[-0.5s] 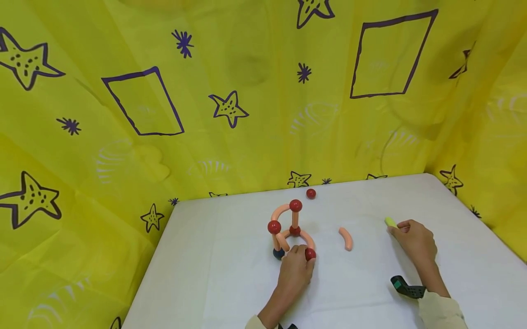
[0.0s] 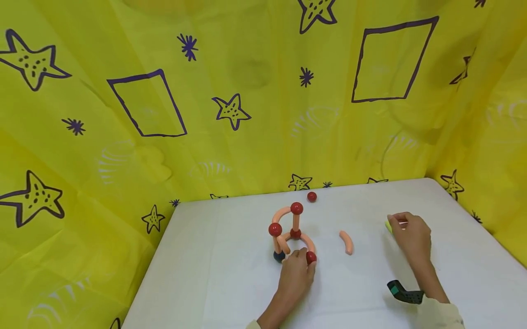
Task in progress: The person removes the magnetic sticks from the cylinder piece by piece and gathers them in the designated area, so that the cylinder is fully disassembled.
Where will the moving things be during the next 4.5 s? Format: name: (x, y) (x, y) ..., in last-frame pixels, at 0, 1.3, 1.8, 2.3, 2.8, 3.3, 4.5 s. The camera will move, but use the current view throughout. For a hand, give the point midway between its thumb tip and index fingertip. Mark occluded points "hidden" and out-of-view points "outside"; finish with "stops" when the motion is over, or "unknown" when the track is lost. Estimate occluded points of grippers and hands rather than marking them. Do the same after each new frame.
curved peach magnetic stick: (283, 245) (284, 246) (286, 247) (297, 248) (307, 247) stops
curved peach magnetic stick: (281, 212) (281, 213) (279, 214) (277, 219) (277, 225) (274, 229) (274, 229)
red magnetic ball: (296, 208) (297, 208) (294, 208) (286, 211) (280, 214) (274, 219) (274, 220)
red magnetic ball: (275, 229) (275, 230) (275, 232) (283, 240) (294, 243) stops
left hand: (315, 259) (283, 228) (284, 232) (290, 243) (299, 245) stops
right hand: (397, 219) (310, 251) (311, 249) (313, 245) (309, 241) (304, 240) (310, 246)

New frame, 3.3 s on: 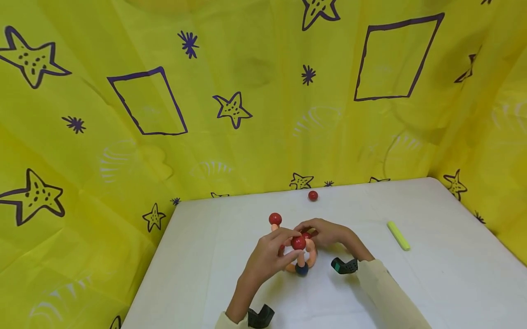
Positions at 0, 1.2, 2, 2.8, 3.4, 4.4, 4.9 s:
curved peach magnetic stick: (310, 245) (312, 246) (320, 252) (328, 244) (347, 235) (359, 241) (358, 241)
right hand: (305, 240) (311, 246) (311, 246) (317, 236) (345, 223) (360, 233) (361, 237)

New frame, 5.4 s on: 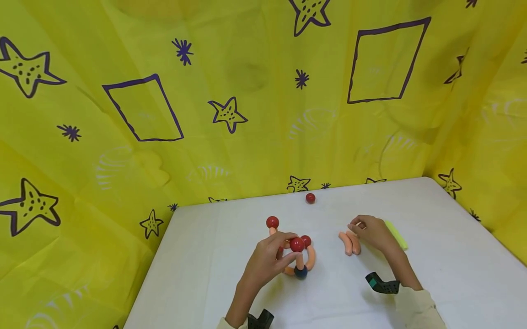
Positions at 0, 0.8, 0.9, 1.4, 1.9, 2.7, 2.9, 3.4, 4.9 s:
curved peach magnetic stick: (273, 231) (279, 243) (279, 243) (279, 243) (282, 244) (283, 243) (282, 244) (283, 246) (263, 239)
left hand: (302, 248) (294, 248) (292, 248) (295, 248) (299, 248) (298, 247) (298, 247) (297, 249) (276, 238)
right hand: (354, 228) (313, 256) (310, 256) (303, 255) (304, 253) (303, 242) stops

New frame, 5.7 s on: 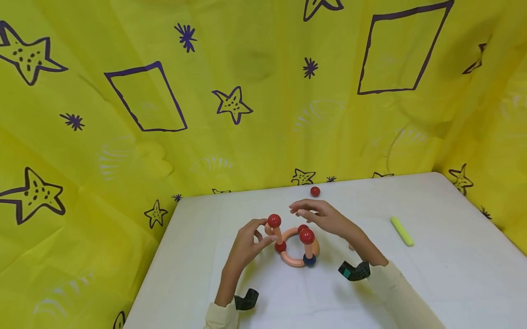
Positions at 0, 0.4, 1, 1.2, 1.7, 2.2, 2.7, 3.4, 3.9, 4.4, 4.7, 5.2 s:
curved peach magnetic stick: (265, 229) (264, 229) (265, 229) (264, 230) (256, 229) (243, 243) (240, 246) stops
left hand: (277, 231) (276, 231) (276, 232) (276, 232) (268, 231) (249, 238) (247, 240) (247, 242) (251, 236) (282, 236) stops
right hand: (298, 212) (283, 220) (278, 222) stops

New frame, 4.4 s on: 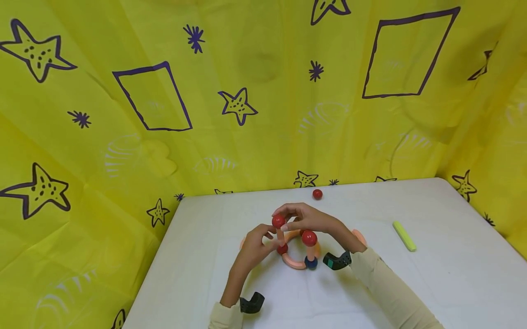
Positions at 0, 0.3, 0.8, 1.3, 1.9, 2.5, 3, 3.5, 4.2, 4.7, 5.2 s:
red magnetic ball: (278, 221) (279, 222) (278, 223) (280, 222) (283, 212) (310, 195) (327, 198) (328, 195) stops
right hand: (282, 224) (282, 225) (282, 226) (283, 227) (286, 215) (312, 196) (330, 199) (332, 195) (334, 196) (339, 186) (317, 199)

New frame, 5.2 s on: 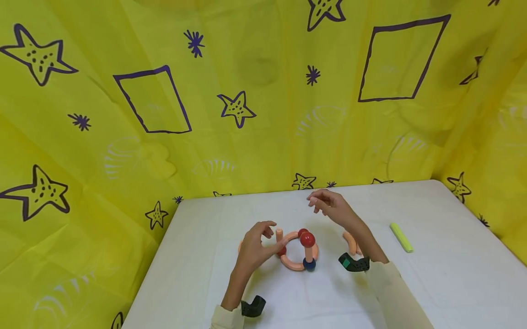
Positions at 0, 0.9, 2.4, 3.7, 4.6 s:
red magnetic ball: (307, 239) (307, 238) (312, 232) (330, 202) (325, 201)
left hand: (285, 234) (314, 248) (319, 258) stops
right hand: (315, 201) (312, 242) (314, 238) (334, 203) (330, 203)

